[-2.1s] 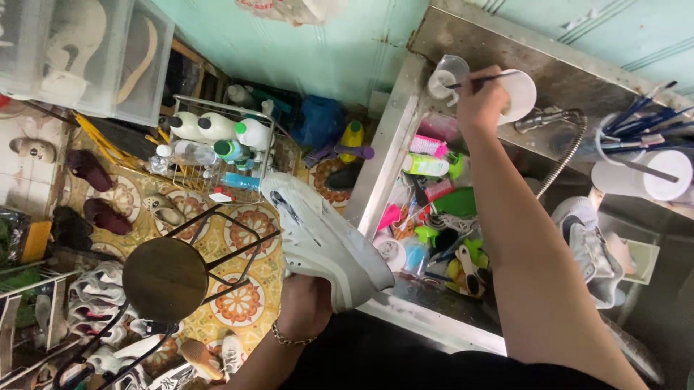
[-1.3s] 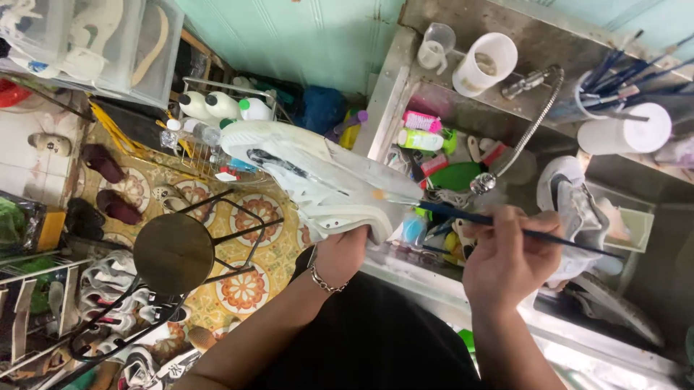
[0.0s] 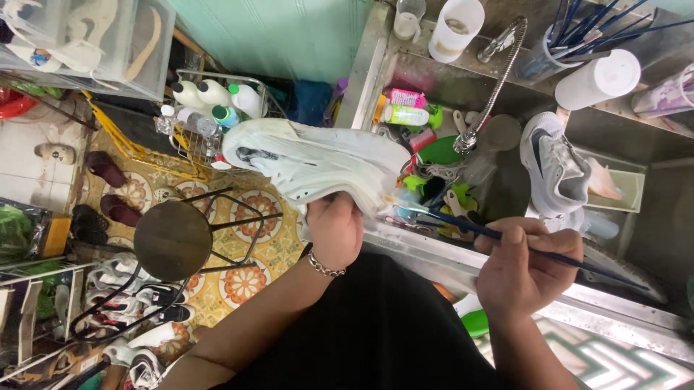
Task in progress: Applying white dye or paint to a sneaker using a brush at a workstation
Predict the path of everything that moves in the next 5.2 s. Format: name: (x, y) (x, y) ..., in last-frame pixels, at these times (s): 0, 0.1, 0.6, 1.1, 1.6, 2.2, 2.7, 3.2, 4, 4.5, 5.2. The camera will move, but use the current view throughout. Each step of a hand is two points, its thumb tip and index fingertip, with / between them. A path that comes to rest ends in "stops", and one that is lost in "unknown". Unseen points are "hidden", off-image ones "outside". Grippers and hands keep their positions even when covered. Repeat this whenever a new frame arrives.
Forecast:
white sneaker: (320, 165) (323, 164) (331, 169) (336, 171) (341, 169) (317, 161) (292, 173) (293, 152) (338, 138) (342, 161) (362, 184)
blue-handled paintbrush: (515, 244) (502, 240) (487, 256) (506, 274) (502, 268) (477, 210) (454, 18) (483, 19) (535, 174) (537, 225) (530, 237)
left hand: (352, 189)/(337, 166) (353, 186)/(338, 163) (352, 188)/(326, 158) (349, 185)/(325, 159) (340, 184)/(331, 165) (328, 173)/(310, 154) (317, 185)/(312, 168) (324, 167)/(322, 154) (367, 161)/(367, 144) (372, 188)/(368, 168) (369, 197)/(366, 168)
right hand: (515, 227)/(534, 245) (507, 230)/(528, 245) (486, 256)/(506, 261) (488, 265)/(507, 278) (490, 262)/(514, 273) (475, 204)/(495, 210) (447, 15)/(448, 19) (476, 5)/(483, 14) (538, 159)/(556, 176) (539, 211)/(559, 227) (537, 225)/(551, 239)

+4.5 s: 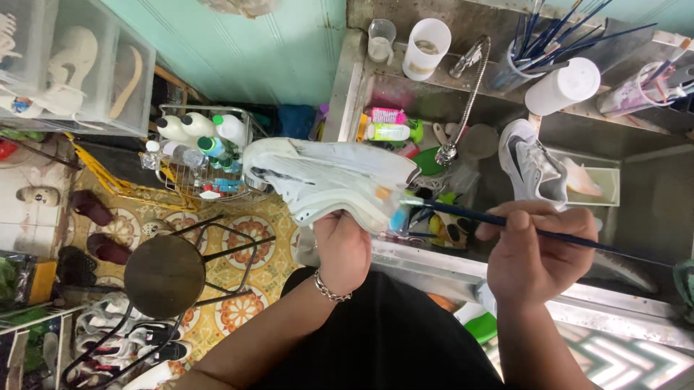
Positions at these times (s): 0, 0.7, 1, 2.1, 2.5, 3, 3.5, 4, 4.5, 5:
white sneaker: (331, 181) (353, 201) (349, 199) (306, 193) (306, 182) (328, 156) (354, 168) (364, 185) (355, 182) (357, 180)
blue-handled paintbrush: (523, 227) (518, 239) (507, 239) (439, 49) (412, 37) (470, 81) (477, 179) (495, 219) (502, 231) (489, 243)
left hand: (362, 205)/(357, 185) (360, 214)/(355, 186) (357, 211)/(351, 186) (320, 223)/(315, 221) (310, 190)/(312, 171) (302, 160)/(330, 141) (353, 175)/(368, 157) (371, 198)/(374, 181) (359, 200)/(361, 186) (357, 201)/(357, 189)
right hand: (523, 214)/(543, 228) (523, 227)/(537, 239) (519, 235)/(537, 244) (434, 44)/(443, 48) (403, 37)/(406, 38) (462, 68)/(473, 76) (472, 170)/(488, 179) (478, 201)/(499, 218) (493, 220)/(510, 234) (481, 234)/(500, 243)

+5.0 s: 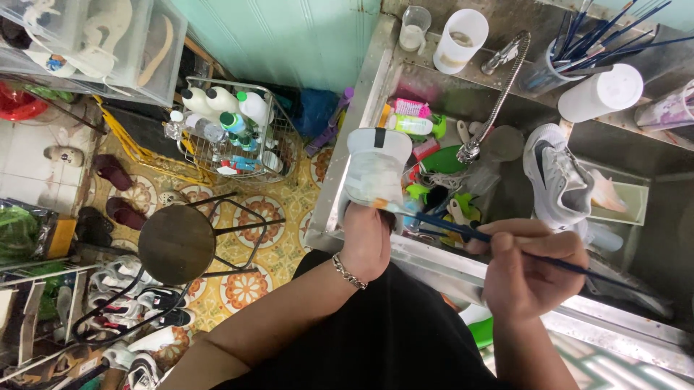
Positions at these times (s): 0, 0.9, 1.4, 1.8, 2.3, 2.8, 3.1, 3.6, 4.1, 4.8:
white sneaker: (376, 171) (375, 174) (376, 172) (347, 169) (321, 154) (320, 163) (316, 159) (318, 149) (328, 156) (350, 183)
blue-handled paintbrush: (512, 248) (511, 228) (506, 207) (542, 176) (504, 143) (445, 29) (455, 31) (475, 146) (505, 218) (497, 229)
left hand: (374, 192)/(376, 181) (365, 184)/(389, 162) (368, 181)/(388, 162) (388, 181)/(392, 179) (344, 195)/(342, 190) (343, 208)/(338, 199) (340, 201)/(330, 193) (347, 179)/(335, 157) (365, 184)/(355, 155) (362, 192)/(350, 186)
right hand: (505, 238)/(524, 250) (507, 216)/(526, 229) (498, 192)/(520, 208) (560, 169)/(568, 185) (504, 132)/(514, 143) (439, 30)/(437, 26) (451, 28)/(452, 26) (468, 137)/(484, 144) (497, 204)/(513, 218) (500, 221)/(514, 231)

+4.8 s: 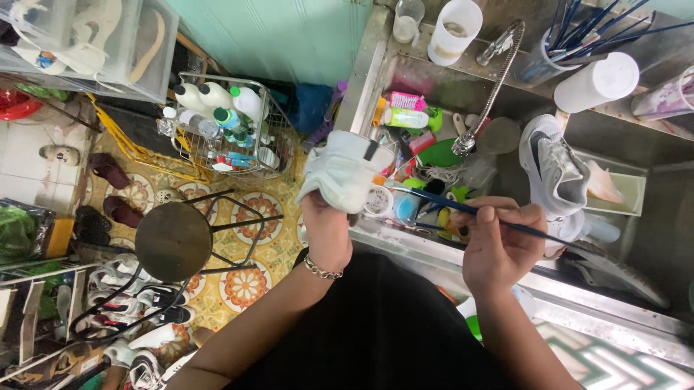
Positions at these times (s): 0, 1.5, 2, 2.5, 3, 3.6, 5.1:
white sneaker: (342, 173) (342, 171) (352, 181) (340, 168) (380, 187) (399, 169) (332, 117)
blue-handled paintbrush: (488, 217) (448, 219) (436, 237) (491, 247) (424, 194) (500, 227) (443, 179)
left hand: (354, 182)/(341, 177) (294, 173)/(346, 156) (311, 192)/(349, 164) (319, 179)/(346, 167) (385, 189)/(391, 184) (382, 195)/(372, 161) (312, 151)/(340, 145)
right hand: (491, 208)/(505, 218) (439, 211)/(459, 221) (432, 240)/(451, 244) (483, 235)/(489, 245) (384, 224)/(404, 155) (417, 221)/(466, 180) (413, 185)/(422, 153)

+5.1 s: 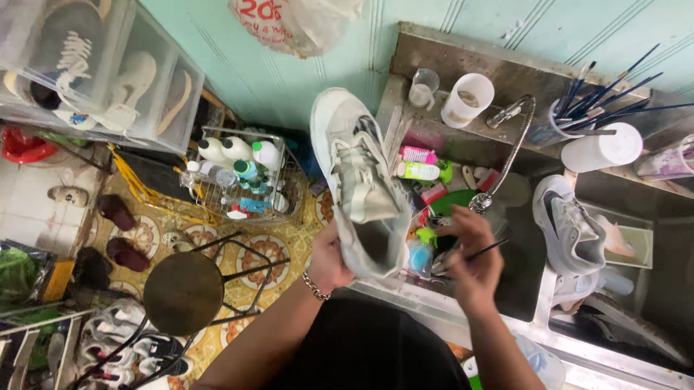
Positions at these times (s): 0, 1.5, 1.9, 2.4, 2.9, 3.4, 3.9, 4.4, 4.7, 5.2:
white sneaker: (361, 182) (365, 208) (381, 215) (384, 233) (383, 251) (379, 256) (372, 250) (375, 246) (364, 235) (346, 214)
blue-handled paintbrush: (479, 252) (510, 107) (488, 172) (511, 208) (514, 241) (522, 265) (490, 282) (506, 277) (493, 230) (498, 132)
left hand: (341, 214)/(368, 209) (343, 223)/(355, 228) (354, 227)/(369, 235) (357, 242)/(372, 251) (355, 267)/(366, 273) (350, 266)/(358, 278) (340, 272)/(332, 282) (344, 259)/(355, 260) (332, 241)/(355, 247) (331, 243)/(344, 243)
right hand: (450, 258)/(455, 224) (504, 95)/(513, 105) (491, 163)/(511, 169) (508, 199)/(528, 210) (508, 236)/(528, 250) (508, 256)/(532, 271) (488, 277)/(510, 292) (488, 259)/(507, 279) (480, 219)/(493, 229) (459, 123)/(507, 118)

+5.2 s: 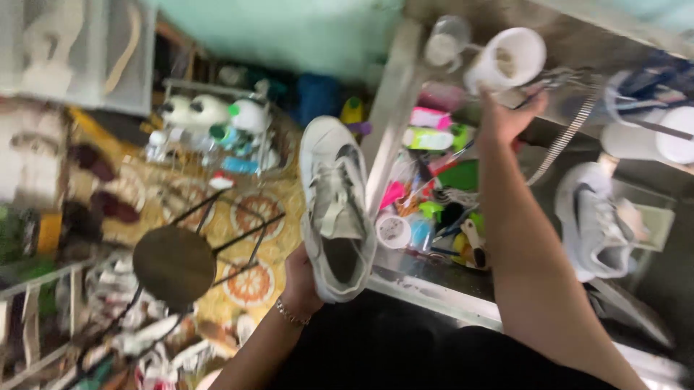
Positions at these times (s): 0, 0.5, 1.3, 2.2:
white sneaker: (337, 208) (337, 191) (359, 178) (376, 203)
blue-handled paintbrush: (527, 101) hidden hidden (521, 358)
open white plastic jar of paste: (505, 63) (508, 68) (466, 247) (438, 318)
left hand: (321, 243)/(335, 243) (325, 227)/(336, 229) (331, 203)/(355, 190) (346, 229)/(373, 226)
right hand: (481, 86)/(542, 83) (484, 73)/(548, 78) (434, 252)/(512, 206) (427, 289)/(477, 273)

